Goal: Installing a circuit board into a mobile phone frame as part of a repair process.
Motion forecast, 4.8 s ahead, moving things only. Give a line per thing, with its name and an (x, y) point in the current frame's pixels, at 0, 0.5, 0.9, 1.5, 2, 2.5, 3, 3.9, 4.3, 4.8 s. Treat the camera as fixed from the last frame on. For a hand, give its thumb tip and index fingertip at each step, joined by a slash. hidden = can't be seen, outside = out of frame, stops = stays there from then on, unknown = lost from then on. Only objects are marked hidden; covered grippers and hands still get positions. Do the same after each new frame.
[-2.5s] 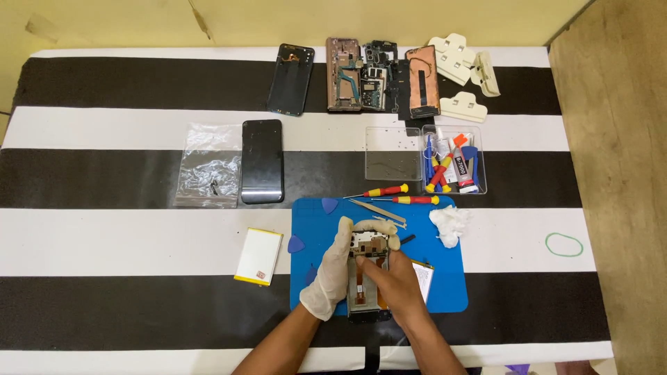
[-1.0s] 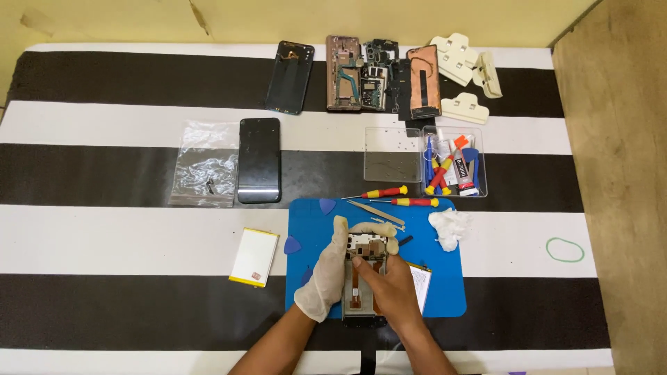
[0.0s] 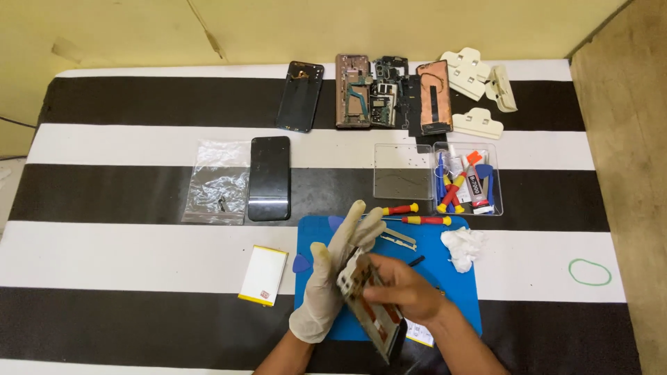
opened phone frame with orange flex cables: (372, 306) (385, 257) (387, 254) (385, 260) (375, 254) stops
left hand: (315, 246)/(361, 206) (371, 238)/(378, 225) (375, 235)/(379, 235) (377, 242)/(381, 235) (363, 235)/(371, 230) (364, 237)/(371, 226) stops
right hand: (364, 291)/(343, 266) (382, 242)/(382, 227) (383, 238)/(384, 222) (380, 242)/(382, 231) (391, 239)/(380, 226) (390, 239)/(382, 241) (393, 241)/(381, 231) (392, 239)/(382, 231) (394, 239)/(383, 231) (391, 240)/(386, 244)

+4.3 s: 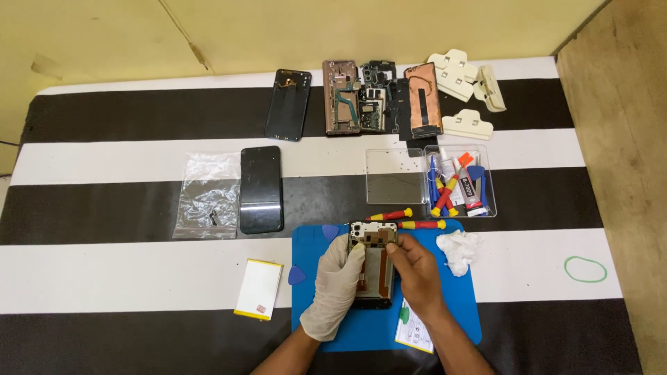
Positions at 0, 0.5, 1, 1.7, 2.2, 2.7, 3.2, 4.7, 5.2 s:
opened phone frame with orange flex cables: (372, 264) (372, 266) (372, 264) (371, 264) (369, 264) (369, 267) (373, 273) (378, 257) (343, 253)
left hand: (361, 246)/(366, 233) (361, 246)/(369, 233) (365, 246)/(372, 232) (361, 242)/(365, 232) (360, 242)/(363, 232) (363, 246)/(361, 232) (368, 248)/(370, 236) (361, 252)/(348, 215) (335, 240)/(360, 222)
right hand: (390, 246)/(379, 238) (387, 248)/(382, 252) (388, 247)/(379, 237) (388, 248)/(377, 236) (383, 251)/(375, 236) (384, 252)/(375, 245) (387, 251)/(381, 250) (393, 249)/(387, 234) (364, 281)/(356, 254)

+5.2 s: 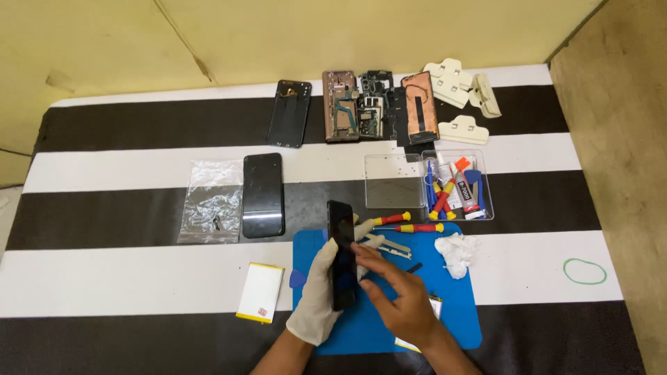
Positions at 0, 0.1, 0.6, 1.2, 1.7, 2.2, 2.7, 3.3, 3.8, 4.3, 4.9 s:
thin metal pry tool with black handle: (412, 270) (412, 270) (412, 270) (406, 273) (403, 275) (393, 278) (357, 284) (357, 287) (361, 287) (365, 288) (395, 277)
left hand: (334, 242)/(359, 225) (331, 241)/(358, 220) (349, 249)/(318, 208) (290, 243)/(358, 218) (293, 230)/(355, 213) (289, 231)/(350, 210) (290, 235)/(349, 211) (294, 237)/(345, 212) (297, 241)/(335, 222) (299, 235)/(347, 213) (313, 232)/(323, 216)
right hand: (362, 283)/(355, 256) (351, 294)/(344, 263) (358, 283)/(354, 259) (367, 275)/(362, 265) (417, 274)/(410, 257) (392, 287)/(391, 281) (367, 291)/(359, 287) (357, 301)/(358, 296) (355, 304)/(358, 300) (377, 296)/(371, 297) (403, 287)/(403, 278)

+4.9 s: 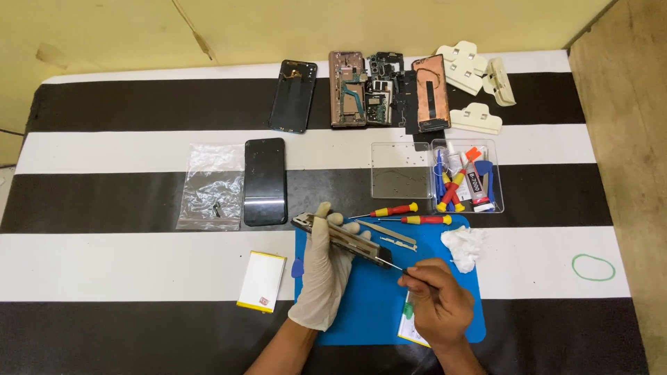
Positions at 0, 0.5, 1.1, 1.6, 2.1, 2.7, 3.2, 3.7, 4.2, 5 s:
opened phone frame with orange flex cables: (343, 239) (337, 245) (349, 248) (348, 249) (349, 249) (349, 249) (348, 249) (344, 247) (348, 249) (359, 254)
thin metal pry tool with black handle: (403, 271) (412, 270) (378, 279) (369, 282) (391, 272) (371, 280) (367, 282) (403, 264) (408, 249) (385, 293)
left hand: (318, 221)/(328, 205) (305, 226)/(328, 198) (307, 228)/(363, 216) (311, 227)/(356, 210) (313, 224)/(359, 207) (314, 227)/(359, 210) (314, 228)/(362, 217) (305, 223)/(351, 207) (309, 223)/(362, 216) (325, 231)/(370, 225)
right hand: (410, 280)/(410, 271) (421, 280)/(419, 268) (381, 286)/(382, 281) (373, 288)/(374, 285) (394, 277)/(395, 274) (374, 289)/(375, 282) (373, 287)/(369, 286) (402, 269)/(410, 269) (408, 258)/(405, 249) (369, 289)/(370, 288)

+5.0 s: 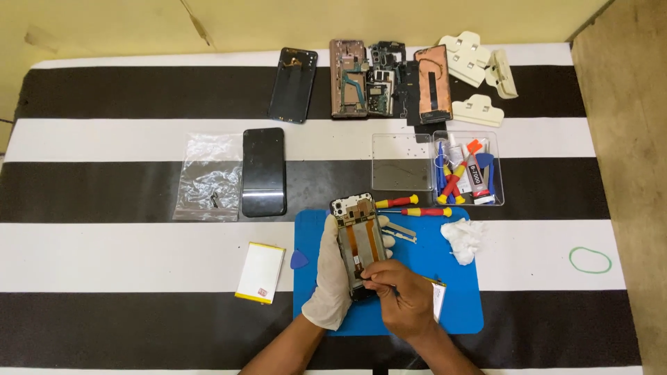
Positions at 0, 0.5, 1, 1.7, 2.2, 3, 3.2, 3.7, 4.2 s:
thin metal pry tool with black handle: (387, 284) (376, 286) (380, 287) (428, 251) (416, 246) (412, 249) (403, 269) (385, 281) (378, 279)
left hand: (326, 222)/(371, 216) (323, 224)/(371, 219) (323, 223)/(367, 216) (349, 228)/(367, 200) (327, 219)/(393, 224) (332, 219)/(375, 209) (327, 216)/(386, 217) (322, 214)/(366, 207) (318, 216)/(354, 205)
right hand: (370, 280)/(372, 279) (369, 280)/(370, 280) (369, 280)/(368, 280) (423, 250)/(428, 247) (413, 250)/(399, 242) (382, 262)/(402, 228) (396, 275)/(385, 261) (369, 289)/(362, 272) (360, 280)/(362, 273)

